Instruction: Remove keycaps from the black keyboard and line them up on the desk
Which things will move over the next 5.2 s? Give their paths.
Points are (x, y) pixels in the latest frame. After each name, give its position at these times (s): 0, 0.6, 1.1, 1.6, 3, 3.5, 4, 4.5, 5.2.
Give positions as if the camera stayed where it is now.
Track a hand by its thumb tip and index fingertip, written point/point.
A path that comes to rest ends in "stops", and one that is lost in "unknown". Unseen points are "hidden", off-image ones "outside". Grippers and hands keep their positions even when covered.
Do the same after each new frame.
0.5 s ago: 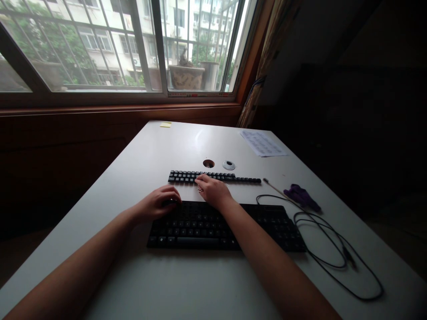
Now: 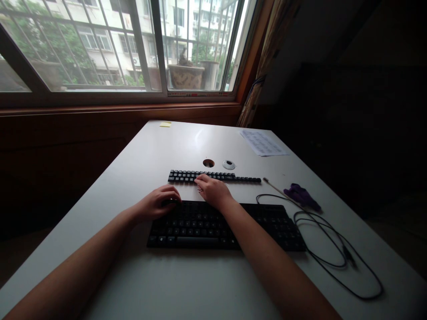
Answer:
black wire keycap puller: (201, 192) (201, 192) (202, 188) (202, 189) (204, 187) (218, 195) (208, 205) (202, 210) (210, 204)
right hand: (200, 189)/(195, 182) (201, 189)/(195, 181) (203, 186)/(199, 179) (202, 188)/(197, 180) (203, 181)/(199, 176) (219, 175)/(215, 190) (205, 195)/(210, 205) (199, 200)/(205, 211) (211, 191)/(214, 201)

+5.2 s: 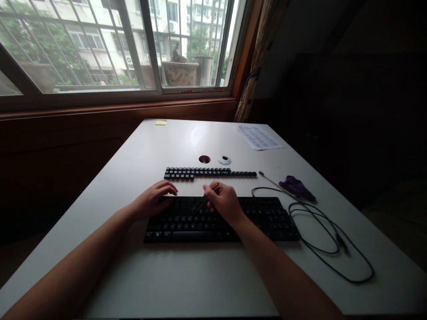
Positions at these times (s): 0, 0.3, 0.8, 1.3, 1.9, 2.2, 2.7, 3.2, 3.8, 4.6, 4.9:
black keycap: (195, 211) (190, 209) (187, 211) (185, 208) (187, 206) (188, 206) (189, 207) (181, 197) (184, 197) stops
left hand: (173, 199)/(177, 198) (182, 210)/(189, 205) (183, 214)/(188, 211) (182, 211)/(185, 211) (185, 208)/(188, 206) (185, 210)/(193, 206) (186, 209)/(192, 209) (184, 201)/(187, 193) (182, 200)/(186, 187) (182, 202)/(188, 188) (181, 201)/(185, 187)
right hand: (204, 186)/(209, 195) (204, 185)/(207, 195) (202, 187)/(203, 196) (203, 185)/(204, 194) (202, 185)/(205, 194) (201, 186)/(203, 195) (205, 183)/(206, 192) (209, 182)/(206, 191) (196, 197)/(192, 195) (188, 203)/(186, 197) (190, 201)/(189, 196)

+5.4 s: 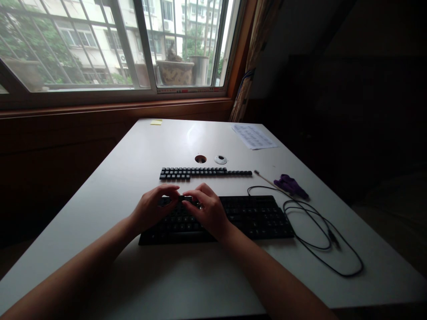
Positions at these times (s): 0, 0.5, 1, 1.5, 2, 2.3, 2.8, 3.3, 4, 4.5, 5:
black wire keycap puller: (199, 204) (204, 188) (198, 183) stops
black keycap: (181, 197) (189, 185) (192, 182) (191, 181) (191, 178) stops
left hand: (175, 200)/(178, 188) (173, 199)/(178, 188) (169, 196)/(176, 193) (170, 197)/(176, 196) stops
right hand: (186, 202)/(183, 195) (192, 189)/(192, 185) (196, 182)/(195, 181) (197, 184)/(193, 181) (198, 186)/(193, 179) stops

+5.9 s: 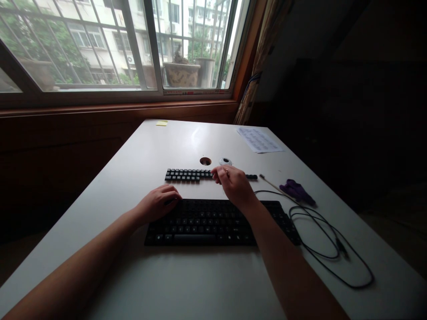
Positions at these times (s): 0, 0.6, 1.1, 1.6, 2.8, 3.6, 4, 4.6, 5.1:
black wire keycap puller: (223, 175) (206, 200) (214, 199) (209, 200) stops
black keycap: hidden (202, 216) (207, 214) (196, 211) (191, 210) (191, 209) (187, 204) (189, 210) (191, 206)
left hand: (176, 201)/(181, 202) (178, 202)/(181, 202) (178, 202)/(181, 202) (185, 213)/(194, 207) (186, 214)/(192, 210) (188, 212)/(193, 208) (185, 206)/(186, 200) (186, 213)/(193, 208) (187, 212)/(193, 207)
right hand: (219, 168)/(210, 174) (200, 191)/(206, 206) (209, 191)/(211, 204) (207, 188)/(207, 202) (204, 187)/(202, 200) (204, 188)/(202, 200) (205, 188)/(201, 198) (207, 186)/(204, 197) (208, 185)/(205, 196)

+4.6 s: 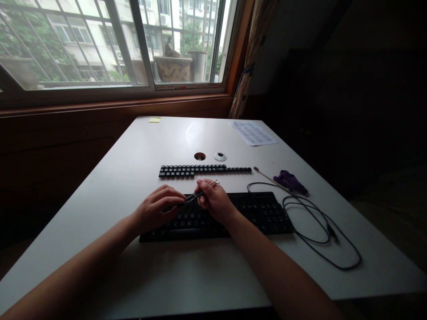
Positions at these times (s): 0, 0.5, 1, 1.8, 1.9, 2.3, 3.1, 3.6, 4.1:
black wire keycap puller: (199, 194) (200, 193) (213, 185) (203, 205) (203, 205) (202, 203) (211, 188) (206, 183) (207, 183)
black keycap: (183, 204) (184, 200) (177, 198) (180, 200) (180, 200) (182, 198) (198, 184) stops
left hand: (180, 208)/(186, 203) (180, 206)/(186, 201) (178, 205)/(176, 195) (178, 208)/(174, 202) (179, 208)/(175, 203) (179, 204)/(178, 200) (176, 198)/(180, 195) (173, 198)/(175, 199) (171, 197)/(174, 198)
right hand: (200, 180)/(197, 191) (201, 179)/(198, 190) (218, 174)/(214, 186) (185, 205)/(182, 197) (185, 205)/(182, 197) (187, 202)/(183, 196) (201, 188)/(199, 184) (202, 185)/(201, 183) (203, 184)/(201, 180)

